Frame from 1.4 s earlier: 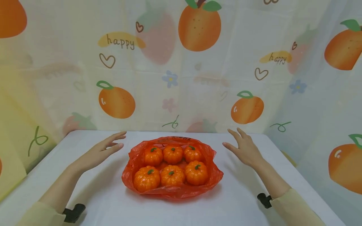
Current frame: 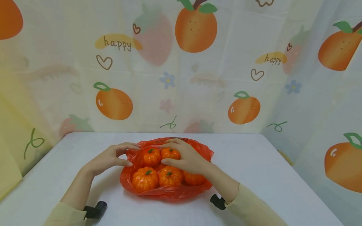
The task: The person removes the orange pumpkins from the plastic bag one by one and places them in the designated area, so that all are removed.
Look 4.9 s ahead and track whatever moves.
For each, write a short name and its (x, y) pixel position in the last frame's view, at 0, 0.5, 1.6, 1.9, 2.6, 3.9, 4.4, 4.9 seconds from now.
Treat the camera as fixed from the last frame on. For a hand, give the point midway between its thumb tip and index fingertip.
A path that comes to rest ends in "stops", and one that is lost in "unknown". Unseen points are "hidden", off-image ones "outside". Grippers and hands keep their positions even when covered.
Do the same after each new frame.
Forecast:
small orange pumpkin: (145, 180) (145, 180) (144, 178) (144, 178) (144, 178) (157, 158) (172, 150) (189, 139)
right hand: (155, 154) (142, 165) (137, 174) (138, 175) (138, 176) (151, 155) (166, 146) (182, 136)

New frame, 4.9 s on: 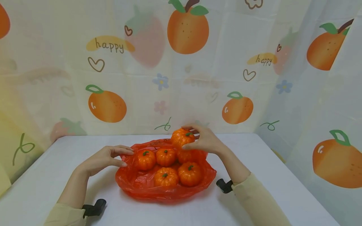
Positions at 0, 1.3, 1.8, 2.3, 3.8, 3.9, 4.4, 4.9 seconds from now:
small orange pumpkin: (183, 140) (214, 136) (218, 140) (219, 144) (219, 149) stops
right hand: (177, 137) (207, 133) (211, 136) (213, 139) (213, 144) (213, 144) (214, 141) (215, 132)

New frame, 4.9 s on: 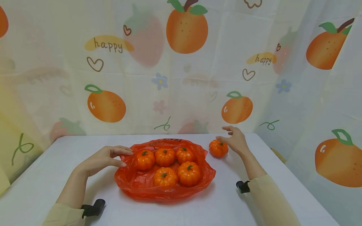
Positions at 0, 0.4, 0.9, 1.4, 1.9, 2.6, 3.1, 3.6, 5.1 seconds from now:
right hand: (214, 132) (210, 130) (202, 130) (189, 136) (172, 148) (158, 164) (155, 170) (155, 174) (157, 177)

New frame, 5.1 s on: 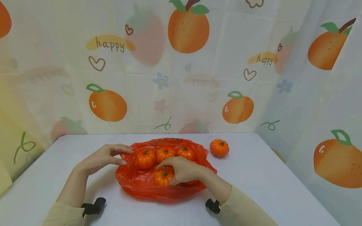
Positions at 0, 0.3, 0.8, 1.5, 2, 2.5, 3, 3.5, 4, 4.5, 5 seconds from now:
small orange pumpkin: (165, 176) (165, 175) (165, 170) (172, 158) (182, 149) (189, 145) (197, 137) (210, 134) (222, 132) (230, 134) (235, 136)
right hand: (158, 176) (157, 174) (157, 168) (164, 156) (174, 147) (180, 143) (190, 134) (203, 130) (215, 128) (224, 129) (229, 131)

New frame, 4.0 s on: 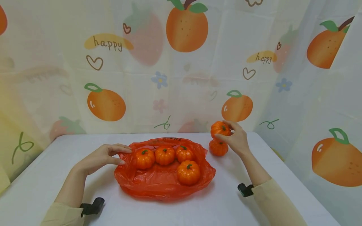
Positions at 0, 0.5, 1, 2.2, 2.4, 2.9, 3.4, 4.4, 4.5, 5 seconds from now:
small orange pumpkin: (221, 131) (229, 134) (234, 135) (238, 143) (238, 144) stops
right hand: (214, 127) (223, 128) (228, 130) (232, 137) (232, 138) (231, 140) (230, 140) (232, 135) (232, 133) (231, 128)

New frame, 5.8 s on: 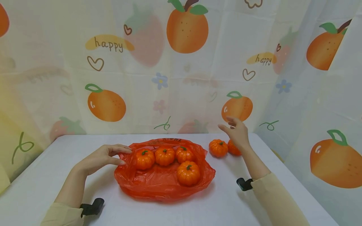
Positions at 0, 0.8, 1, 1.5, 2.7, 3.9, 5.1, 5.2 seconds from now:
small orange pumpkin: (188, 173) (188, 173) (188, 173) (188, 173) (187, 174) (186, 174) (186, 157) (187, 155)
right hand: (217, 121) (197, 122) (189, 128) (180, 148) (179, 169) (179, 170) (181, 153) (182, 150)

